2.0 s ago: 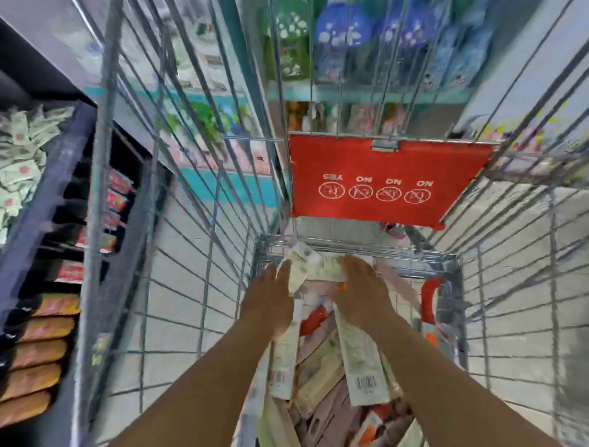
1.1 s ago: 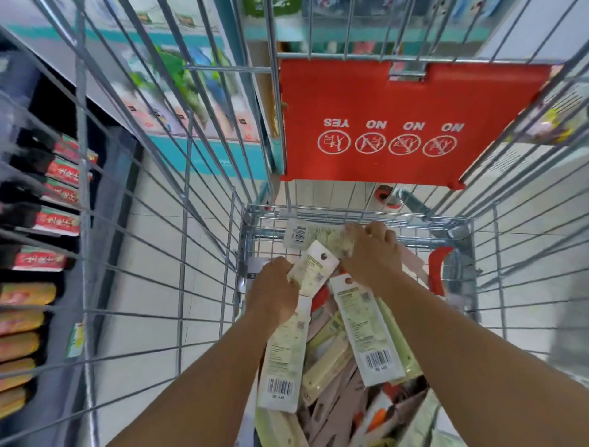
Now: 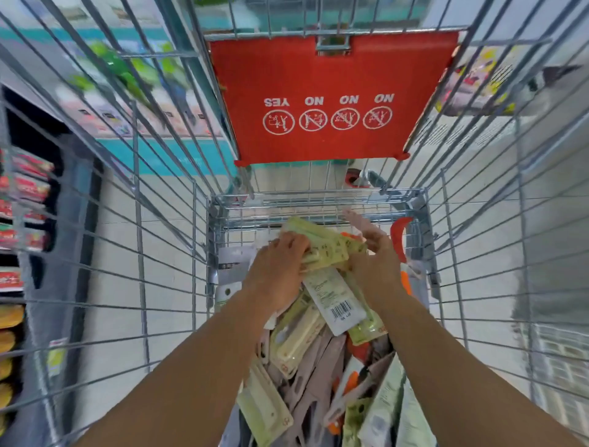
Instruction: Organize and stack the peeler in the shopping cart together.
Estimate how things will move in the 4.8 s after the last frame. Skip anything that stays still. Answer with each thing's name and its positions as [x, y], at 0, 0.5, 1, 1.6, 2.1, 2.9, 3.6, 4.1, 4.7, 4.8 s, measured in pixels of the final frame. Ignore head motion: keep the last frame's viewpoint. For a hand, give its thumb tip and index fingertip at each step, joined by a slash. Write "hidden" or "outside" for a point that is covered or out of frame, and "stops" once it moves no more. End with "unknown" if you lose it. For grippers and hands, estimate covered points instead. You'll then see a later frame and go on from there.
green carded peeler pack: [331, 249] [325, 246] [354, 228] [387, 226] [381, 224] stops
green carded peeler pack: [313, 241] [329, 240] [359, 224] [389, 227] [379, 245] [383, 229] [381, 222] stops
green carded peeler pack: [266, 263] [266, 263] [266, 263] [266, 263] [266, 263] [266, 263] [259, 258] [261, 278] [327, 274] [328, 274]
green carded peeler pack: [331, 297] [331, 297] [331, 297] [331, 297] [331, 297] [331, 297] [307, 286] [306, 290] [327, 296] [329, 296]
orange-handled knife with red sheath: [402, 253] [407, 226] [427, 307] [398, 289] stops
left hand: [301, 267]/[308, 245] [327, 262]/[329, 214] [357, 244]/[355, 197] [378, 240]/[396, 208] [341, 231]/[334, 230] [347, 207]/[346, 207] [284, 280]/[261, 250] [254, 293]/[252, 281] [293, 263]/[311, 247] [290, 261]/[313, 249]
right hand: [347, 251]/[352, 231] [381, 236]/[379, 229] [363, 275]/[355, 257] [362, 275]/[355, 271] [362, 281]/[359, 262] [387, 259]/[397, 232] [304, 307]/[318, 266] [338, 314]/[326, 281] [371, 278]/[381, 274] [376, 280]/[375, 276]

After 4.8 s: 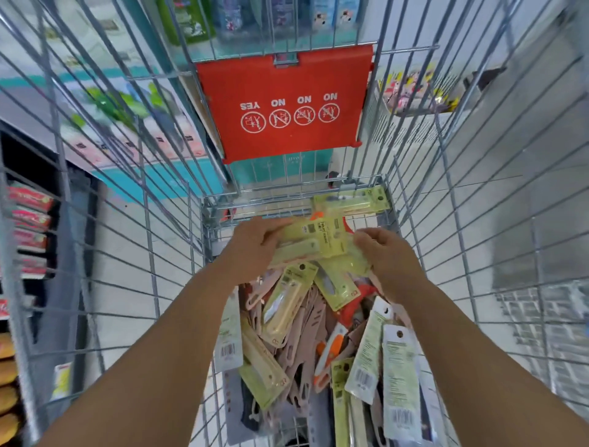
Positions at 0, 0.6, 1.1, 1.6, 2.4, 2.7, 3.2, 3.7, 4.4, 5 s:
green carded peeler pack: [308, 232] [331, 203] [349, 191] [349, 187] [353, 203] [353, 203] [353, 203] [353, 203] hidden hidden
green carded peeler pack: [311, 247] [333, 218] [349, 200] [353, 189] [353, 203] [353, 203] [353, 203] [353, 203] hidden hidden
green pack with beige peeler: [287, 302] [287, 302] [287, 302] [287, 302] [287, 302] [300, 295] [284, 284] [320, 213] [342, 195] [351, 194]
green carded peeler pack: [336, 281] [336, 281] [336, 281] [336, 281] [336, 281] [311, 263] [330, 277] [347, 220] [352, 199] [352, 198]
left hand: [277, 230]/[295, 220] [312, 206]/[307, 197] [336, 214]/[328, 189] [325, 221]/[345, 186] [304, 296]/[285, 263] [296, 317]/[281, 290] [279, 302]/[278, 289] [320, 227]/[305, 210] [335, 214]/[342, 192] [330, 218]/[320, 180]
right hand: [348, 232]/[348, 234] [350, 208]/[359, 209] [360, 207]/[368, 180] [354, 211]/[367, 181] [320, 284]/[332, 251] [319, 306]/[327, 273] [333, 305]/[342, 285] [357, 246]/[363, 211] [374, 220]/[380, 184] [356, 215]/[364, 180]

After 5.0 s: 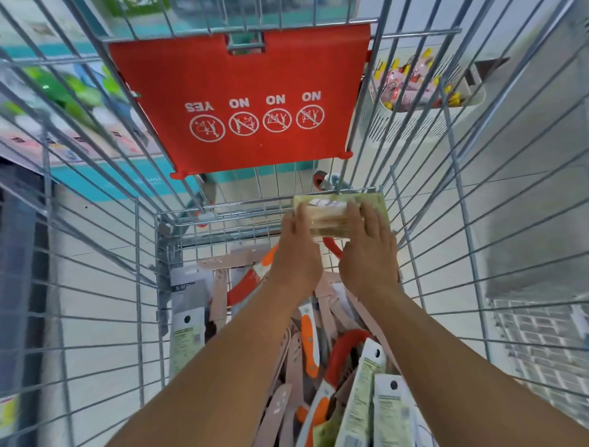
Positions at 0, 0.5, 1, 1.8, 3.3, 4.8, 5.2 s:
orange-handled knife with red sheath: [253, 277] [253, 277] [253, 277] [289, 326] [216, 428] stops
bunch of pink sheathed knives: hidden hidden [273, 385] [273, 385] [270, 388] [258, 317] [235, 291]
left hand: [313, 242]/[301, 196] [275, 280]/[258, 235] [261, 327]/[260, 319] [254, 343]/[261, 330] outside/[244, 437] [233, 363]/[225, 336] [244, 332]/[242, 328]
right hand: [345, 240]/[355, 197] [320, 261]/[335, 223] [300, 337]/[303, 310] [274, 334]/[283, 332] [287, 438]/[286, 419] [284, 364]/[285, 360] [242, 312]/[235, 316]

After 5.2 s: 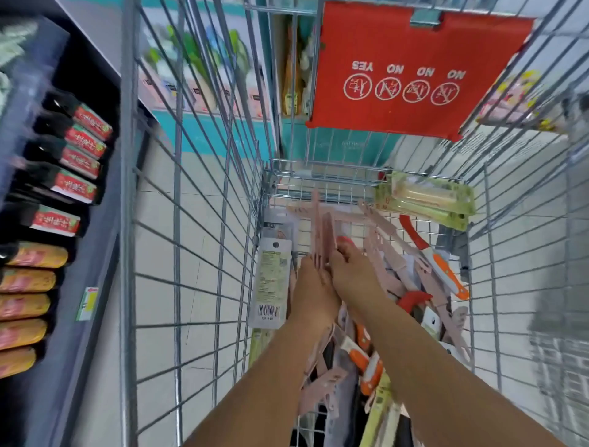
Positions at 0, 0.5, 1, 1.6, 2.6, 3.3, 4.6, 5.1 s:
bunch of pink sheathed knives: [323, 235] [311, 206] [300, 186] [319, 199] stops
bunch of pink sheathed knives: hidden hidden hidden [326, 280] [347, 232] [321, 280] [295, 233] [288, 209]
pink sheathed knife: hidden hidden hidden hidden hidden [376, 267] [353, 255] [320, 179]
left hand: [331, 266]/[327, 264] [341, 251]/[314, 230] [318, 243]/[306, 220] [317, 213]/[326, 200] [364, 242]/[370, 267] [318, 311]/[307, 297] [309, 249]/[306, 256] [301, 222]/[313, 231]
right hand: [332, 250]/[322, 254] [323, 230]/[311, 202] [337, 195]/[303, 167] [371, 232]/[369, 205] [365, 247]/[355, 242] [358, 292]/[391, 266] [380, 275]/[375, 260] [334, 210]/[333, 199]

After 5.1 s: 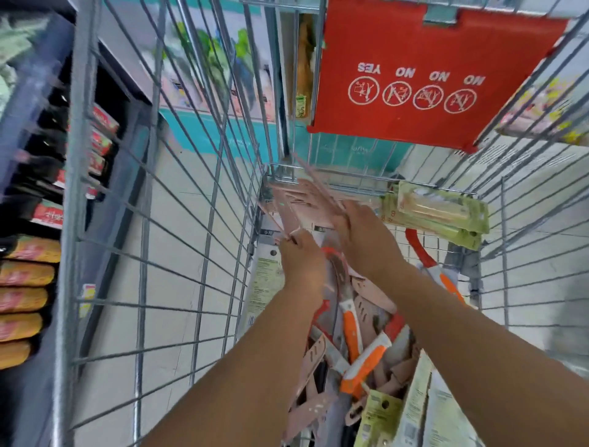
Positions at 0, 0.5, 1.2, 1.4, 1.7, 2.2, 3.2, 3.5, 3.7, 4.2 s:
green carded peeler pack: [415, 401] [415, 401] [415, 401] [415, 401] [415, 401] [415, 401] [458, 419] [426, 375] [403, 348] [368, 307]
green carded peeler pack: [448, 415] [448, 415] [448, 415] [448, 415] [448, 415] [440, 403] [438, 354] [407, 326] [380, 311] [346, 291]
green pack with beige peeler: [378, 420] [378, 420] [378, 420] [378, 420] [378, 420] [362, 395] [343, 330] [338, 300] [346, 295] [332, 281]
bunch of pink sheathed knives: [285, 217] [299, 195] [320, 208] stops
pink sheathed knife: [319, 187] [303, 191] [318, 196] stops
left hand: [299, 231]/[310, 242] [320, 206]/[328, 208] [319, 307]/[316, 265] [308, 368]/[319, 308] [343, 402]/[340, 359] outside/[363, 407] [359, 356]/[365, 352] [350, 298]/[336, 292] [355, 286]/[355, 296] [375, 270]/[350, 269]
right hand: [333, 222]/[333, 210] [334, 211]/[314, 186] [347, 279]/[348, 249] [354, 344]/[363, 303] [385, 405]/[395, 354] [408, 438]/[439, 395] [405, 379]/[427, 356] [395, 345]/[400, 318] [385, 333]/[381, 299] [413, 291]/[440, 254]

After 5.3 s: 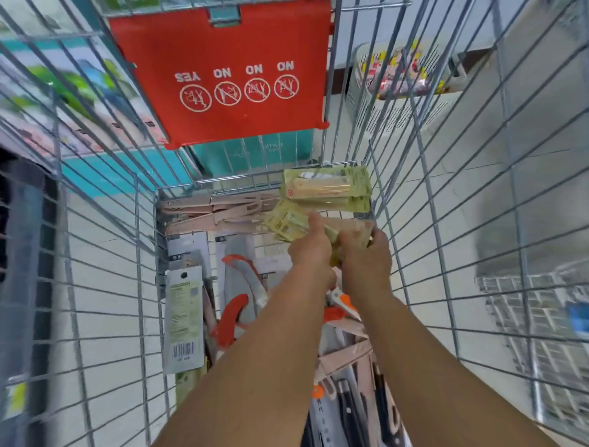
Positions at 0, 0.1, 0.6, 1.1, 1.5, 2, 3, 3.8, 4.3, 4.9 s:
green carded peeler pack: [313, 229] [311, 221] [299, 232] [303, 233] [304, 236] [333, 226] [323, 232] [323, 232] [323, 232] hidden
green carded peeler pack: [318, 230] [317, 224] [321, 232] [321, 233] [322, 233] [337, 229] [328, 240] [328, 240] [328, 240] hidden
green pack with beige peeler: [308, 230] [308, 223] [316, 230] [321, 229] [324, 227] [333, 223] [325, 237] [325, 237] [325, 237] hidden
green carded peeler pack: [184, 319] [184, 319] [184, 319] [184, 319] [184, 319] [184, 319] [185, 304] [248, 333] [251, 336] [283, 225]
green pack with beige peeler: [189, 384] [189, 384] hidden hidden hidden hidden hidden [202, 363] [221, 354] [268, 269]
left hand: [317, 210]/[324, 234] [324, 213]/[326, 233] [299, 248]/[278, 216] [302, 245]/[275, 206] [273, 235]/[265, 228] [303, 239]/[296, 195] [197, 344]/[191, 318] [219, 419]/[190, 386] [220, 391]/[186, 372] [249, 266]/[245, 261]
right hand: [340, 228]/[355, 221] [351, 224]/[361, 219] [330, 247]/[357, 223] [337, 247]/[337, 222] [347, 249]/[340, 229] [335, 252]/[337, 208] [262, 352]/[255, 315] [254, 354]/[253, 327] [255, 359]/[257, 312] [285, 253]/[297, 206]

